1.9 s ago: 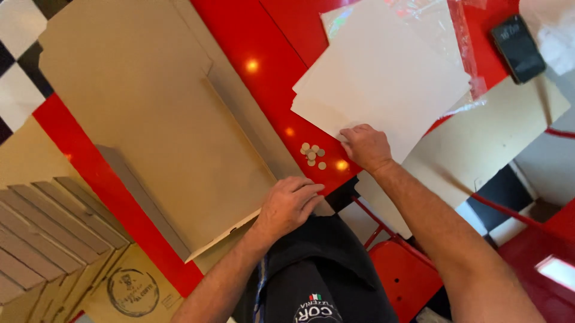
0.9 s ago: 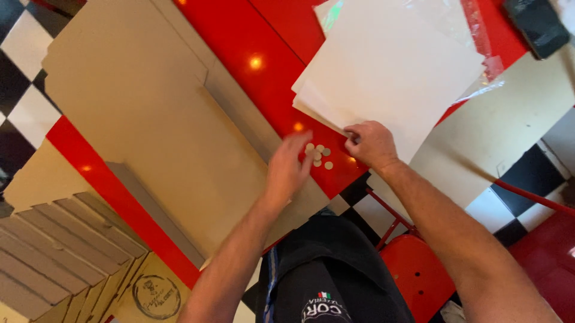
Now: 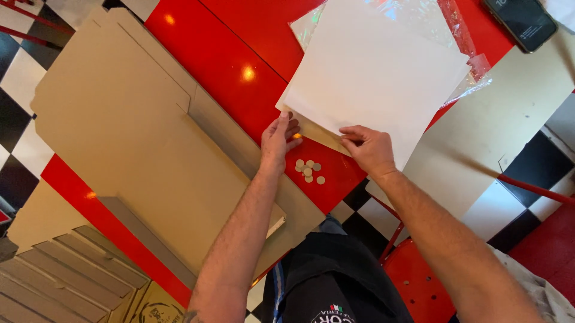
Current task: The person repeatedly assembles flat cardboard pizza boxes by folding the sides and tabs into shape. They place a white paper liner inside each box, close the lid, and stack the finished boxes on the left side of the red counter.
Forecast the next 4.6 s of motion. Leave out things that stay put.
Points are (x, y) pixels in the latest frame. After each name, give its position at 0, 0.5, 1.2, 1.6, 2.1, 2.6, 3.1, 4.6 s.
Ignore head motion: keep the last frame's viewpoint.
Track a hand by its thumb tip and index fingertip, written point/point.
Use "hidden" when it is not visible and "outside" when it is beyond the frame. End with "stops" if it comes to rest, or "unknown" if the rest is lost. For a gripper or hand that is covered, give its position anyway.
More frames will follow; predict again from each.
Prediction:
brown cardboard pizza box: (148, 157) (148, 157) (148, 157) (148, 157) (148, 157) (148, 157) (148, 157) (165, 160)
white paper liner: (376, 76) (370, 73) (342, 107) (269, 167) (255, 175) (240, 171) (242, 171) (267, 206)
left hand: (287, 114)/(292, 115) (318, 130)/(309, 123) (243, 155)/(265, 144) (211, 207)/(206, 189) (196, 230)/(199, 225) (200, 227)/(198, 224) (200, 226)/(196, 227) (120, 162)/(112, 163)
right hand: (341, 139)/(341, 131) (333, 143)/(337, 132) (296, 180)/(292, 175) (255, 257)/(251, 249) (260, 181)/(273, 158) (246, 179)/(239, 163) (225, 184)/(209, 172) (191, 84)/(198, 66)

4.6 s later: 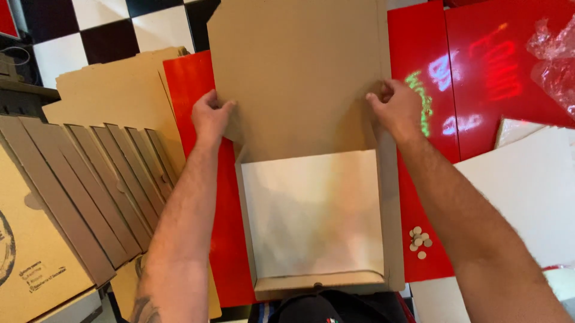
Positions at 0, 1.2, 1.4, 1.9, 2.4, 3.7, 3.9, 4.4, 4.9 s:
brown cardboard pizza box: (307, 148) (309, 185) (312, 201) (300, 210) (316, 272) (305, 300) (306, 297) (306, 277) (308, 282)
left hand: (232, 101)/(217, 91) (246, 184)/(243, 164) (252, 191)/(245, 172) (243, 200)/(239, 187) (223, 222)/(219, 208) (251, 319)/(233, 271) outside/(248, 271) outside/(254, 264) (268, 307)/(250, 260)
right hand: (371, 98)/(384, 87) (370, 177)/(372, 159) (374, 186)/(381, 160) (365, 182)/(370, 168) (405, 215)/(399, 189) (392, 304)/(387, 250) outside/(388, 261) outside/(374, 252) (362, 316)/(365, 263)

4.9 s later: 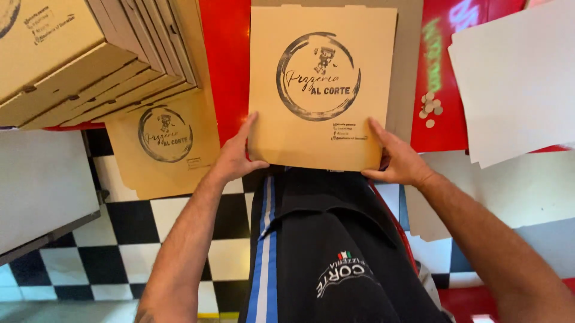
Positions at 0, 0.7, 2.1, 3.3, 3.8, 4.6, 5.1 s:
brown cardboard pizza box: (321, 90) (312, 67) outside outside stops
brown cardboard pizza box: (407, 36) (407, 36) (407, 36) outside outside (334, 5) (330, 2)
left hand: (269, 169)/(254, 113) (252, 120)/(240, 107) (16, 60)/(32, 54) (256, 81)/(245, 75) (261, 89)/(250, 56) (233, 122)/(250, 113) (255, 118)/(265, 111)
right hand: (366, 172)/(374, 115) (362, 120)/(376, 110) outside (394, 81)/(417, 67) (383, 87)/(392, 60) (412, 130)/(392, 118) (385, 120)/(376, 109)

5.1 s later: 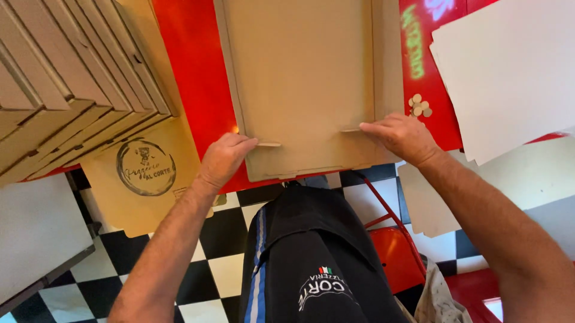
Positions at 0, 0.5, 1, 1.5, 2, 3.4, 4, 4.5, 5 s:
brown cardboard pizza box: (301, 36) (299, 34) (296, 34) (295, 31) (298, 32) (283, 13) (280, 11) (290, 2) outside
white paper liner: (512, 76) (512, 76) (512, 76) (512, 76) (512, 76) (500, 79) (509, 71) (517, 66) (537, 44)
left hand: (245, 150)/(254, 142) (265, 174)/(264, 148) (260, 168)/(264, 146) (269, 152)/(275, 139) (273, 157)/(279, 149) (299, 177)/(289, 155) (321, 171)/(313, 162) (360, 160)/(357, 151) (386, 87)/(374, 81)
right hand: (375, 136)/(364, 126) (378, 154)/(362, 135) (375, 157)/(361, 135) (367, 133)/(369, 124) (346, 149)/(347, 140) (416, 94)/(427, 92) (407, 65)/(420, 57) (418, 76)/(423, 48) (422, 82)/(423, 79)

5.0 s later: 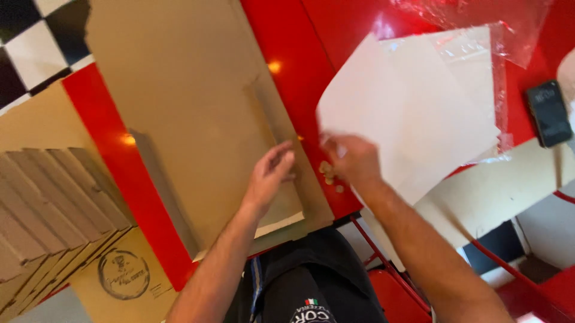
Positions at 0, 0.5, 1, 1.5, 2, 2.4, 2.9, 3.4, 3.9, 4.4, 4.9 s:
brown cardboard pizza box: (198, 112) (198, 112) (198, 112) (198, 112) (198, 112) (198, 91) (202, 94) (208, 99) (214, 117) (217, 113) (211, 135)
white paper liner: (386, 112) (259, 169) (246, 159) (249, 160) (246, 153) (257, 182) stops
left hand: (291, 158)/(290, 148) (216, 183)/(217, 181) (210, 178)/(209, 176) (207, 180)/(202, 174) (192, 172)/(165, 149) (164, 126)/(159, 118) (161, 109)/(151, 111) (152, 96)/(134, 92) (168, 110)/(147, 83) (159, 128)/(162, 127) (171, 157)/(169, 144)
right hand: (326, 143)/(327, 140) (241, 247)/(233, 231) (251, 191)/(248, 180) (261, 173)/(251, 161) (260, 160)/(251, 149) (262, 77)/(264, 62) (257, 78)/(261, 74) (268, 51)/(278, 37) (264, 69)/(258, 37) (280, 64)/(275, 73) (279, 109)/(278, 95)

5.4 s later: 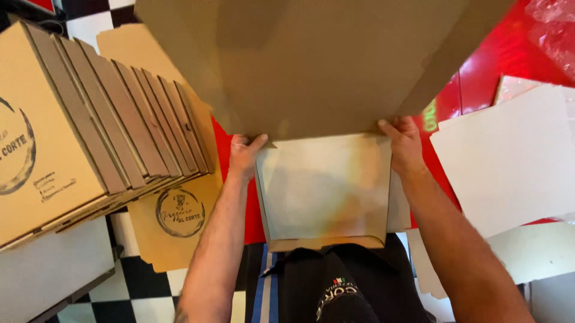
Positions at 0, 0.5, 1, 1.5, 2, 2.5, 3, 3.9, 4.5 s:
brown cardboard pizza box: (323, 130) (332, 190) (321, 142) (326, 205) (325, 173) (327, 179) (323, 163) (209, 120) (35, 102)
left hand: (265, 137)/(260, 122) (253, 140)/(249, 127) (236, 132)/(235, 121) (246, 248)/(244, 212) (259, 231)/(255, 187) (286, 255)/(274, 200) (276, 227)/(271, 203) (147, 230)/(130, 206) (7, 192)/(22, 185)
right hand: (380, 123)/(386, 110) (406, 118)/(400, 109) (398, 121)/(397, 100) (404, 226)/(402, 196) (394, 221)/(391, 185) (377, 257)/(387, 195) (372, 231)/(373, 207) (295, 174)/(292, 164) (116, 128)/(133, 112)

